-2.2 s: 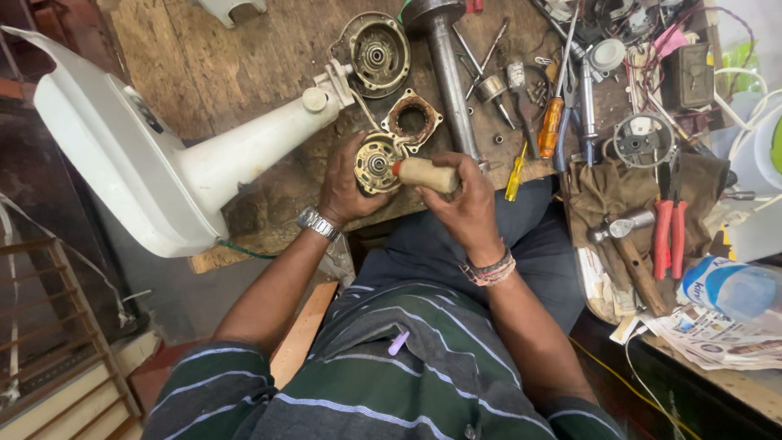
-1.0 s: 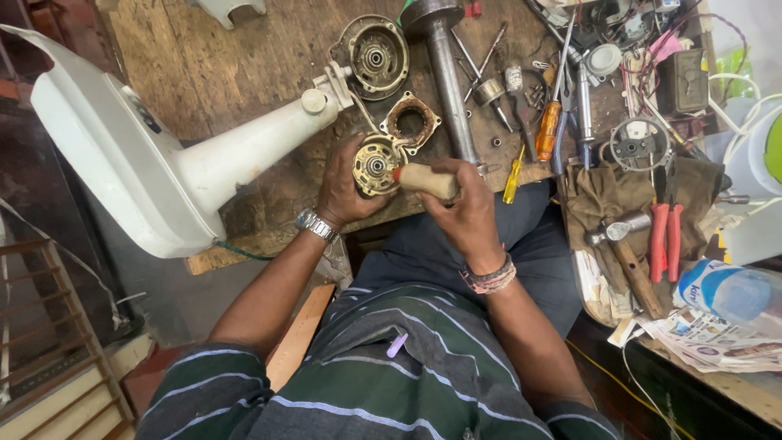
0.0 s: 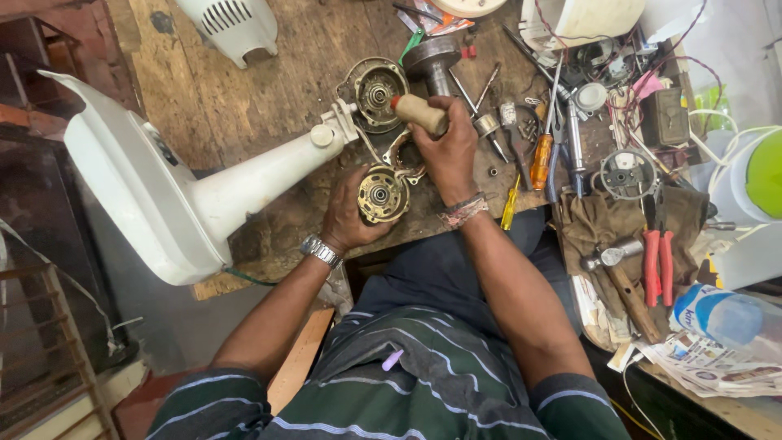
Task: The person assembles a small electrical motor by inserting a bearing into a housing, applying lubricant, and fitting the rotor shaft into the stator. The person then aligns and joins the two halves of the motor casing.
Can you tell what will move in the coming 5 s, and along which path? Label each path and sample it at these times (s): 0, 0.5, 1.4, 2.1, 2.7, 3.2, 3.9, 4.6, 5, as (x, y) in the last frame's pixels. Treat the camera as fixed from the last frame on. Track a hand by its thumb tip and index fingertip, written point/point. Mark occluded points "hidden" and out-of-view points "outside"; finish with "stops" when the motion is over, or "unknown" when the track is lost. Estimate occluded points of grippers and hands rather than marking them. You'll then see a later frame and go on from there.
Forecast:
oil bottle with red cap: (420, 112) (422, 116) (452, 132) (431, 207) (431, 207) (433, 208) (431, 213) (433, 210) (427, 207)
right hand: (411, 122)/(435, 101) (414, 127)/(436, 105) (443, 142)/(474, 119) (424, 218)/(446, 195) (424, 217)/(445, 194) (426, 217)/(447, 196) (425, 224)/(444, 202) (426, 220)/(446, 199) (420, 217)/(440, 196)

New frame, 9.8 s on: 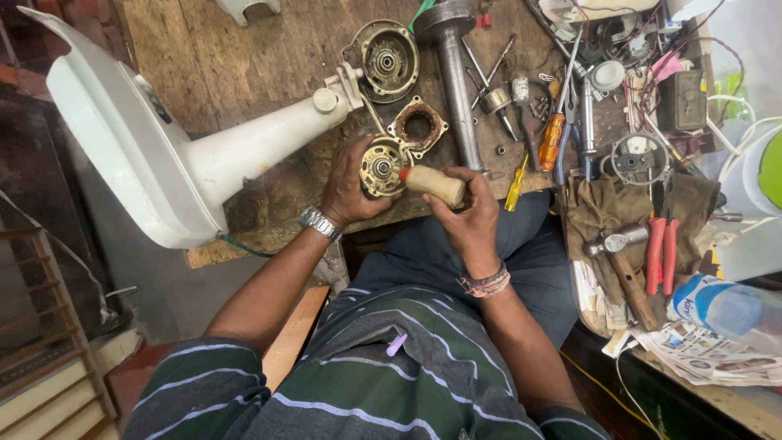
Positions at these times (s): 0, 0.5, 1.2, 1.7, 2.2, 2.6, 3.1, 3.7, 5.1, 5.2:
oil bottle with red cap: (434, 183) (435, 182) (441, 185) (459, 155) (437, 81) (429, 75) (466, 123) (437, 182) (485, 172) (502, 174)
right hand: (427, 195)/(449, 171) (428, 193)/(450, 169) (432, 196)/(455, 172) (447, 168)/(478, 143) (428, 90)/(456, 70) (422, 85)/(448, 64) (456, 136)/(489, 113) (431, 195)/(455, 172) (493, 184)/(506, 169) (508, 189)/(517, 181)

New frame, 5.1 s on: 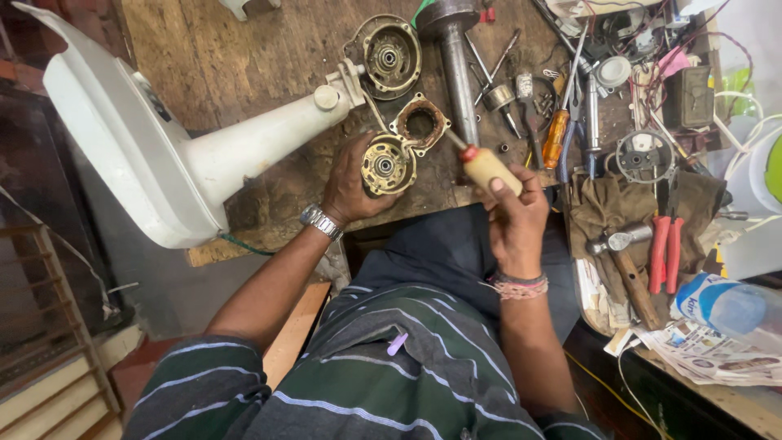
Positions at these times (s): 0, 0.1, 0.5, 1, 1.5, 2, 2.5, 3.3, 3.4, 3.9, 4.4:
oil bottle with red cap: (490, 172) (505, 175) (632, 151) (636, 111) stops
small yellow screwdriver: (528, 161) (528, 161) (528, 161) (528, 161) (528, 161) (549, 214) (474, 405) hidden hidden hidden hidden
left hand: (398, 192)/(369, 132) (396, 192)/(367, 133) (389, 195)/(353, 133) (396, 194)/(356, 130) (396, 197)/(354, 127) (392, 210)/(343, 144) (410, 358)/(431, 335) (425, 348)/(427, 329) (433, 336)/(435, 320) (427, 325)/(432, 313) (426, 318)/(431, 308)
right hand: (497, 184)/(510, 169) (512, 189)/(521, 181) (624, 153)/(672, 148) (623, 134)/(688, 110) (495, 212)/(525, 196) (544, 229)/(568, 220) (478, 408)/(475, 391) (434, 388)/(437, 381) (438, 393)/(446, 380) (447, 359)/(453, 349) (448, 356)/(454, 340)

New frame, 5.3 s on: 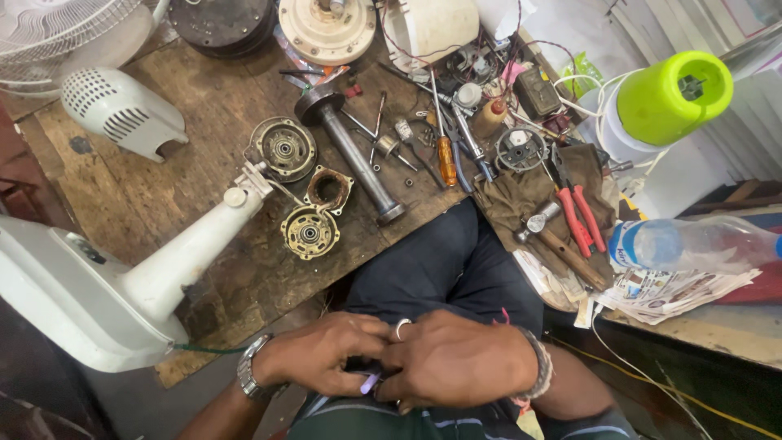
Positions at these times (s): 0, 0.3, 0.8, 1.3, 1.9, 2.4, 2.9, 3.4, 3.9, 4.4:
left hand: (368, 389)/(392, 365) (363, 387)/(383, 362) (367, 377)/(385, 350) (376, 381)/(372, 359) (360, 378)/(369, 352) (340, 369)/(359, 357) (334, 371)/(369, 307) (360, 267)/(362, 249) (384, 248)/(382, 238) (380, 246)/(379, 236)
right hand: (412, 412)/(389, 396) (393, 409)/(396, 396) (390, 396)/(380, 369) (383, 375)/(362, 358) (380, 366)/(377, 356) (507, 146)/(512, 130) (530, 100)/(536, 89) (533, 81)/(556, 70) (422, 196)/(423, 190) (538, 105)/(550, 89)

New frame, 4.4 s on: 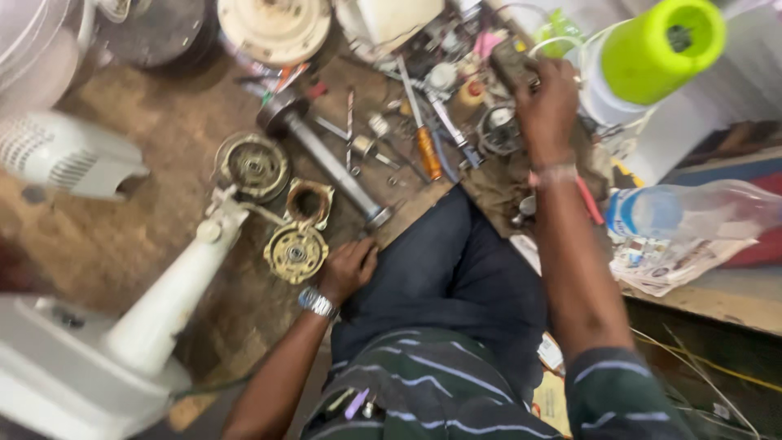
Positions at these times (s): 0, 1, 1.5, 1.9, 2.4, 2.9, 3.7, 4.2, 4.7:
rotor with thin steel shaft: (363, 145) (363, 145) (363, 145) (363, 145) (363, 145) (363, 145) (363, 145) (358, 140) (381, 229)
left hand: (374, 251)/(372, 241) (374, 250)/(372, 241) (374, 249)/(372, 240) (374, 249)/(372, 240) (376, 249)/(375, 240) (378, 251)/(375, 242) (365, 231)/(364, 215) (336, 216)/(339, 207) (308, 177)/(314, 166)
right hand: (519, 80)/(530, 62) (519, 63)/(527, 47) (542, 41)/(544, 33) (519, 57)/(513, 50) (514, 53)/(517, 56) (492, 49)/(496, 46) (369, 227)/(367, 218) (359, 156)/(365, 127) (376, 243)/(383, 208)

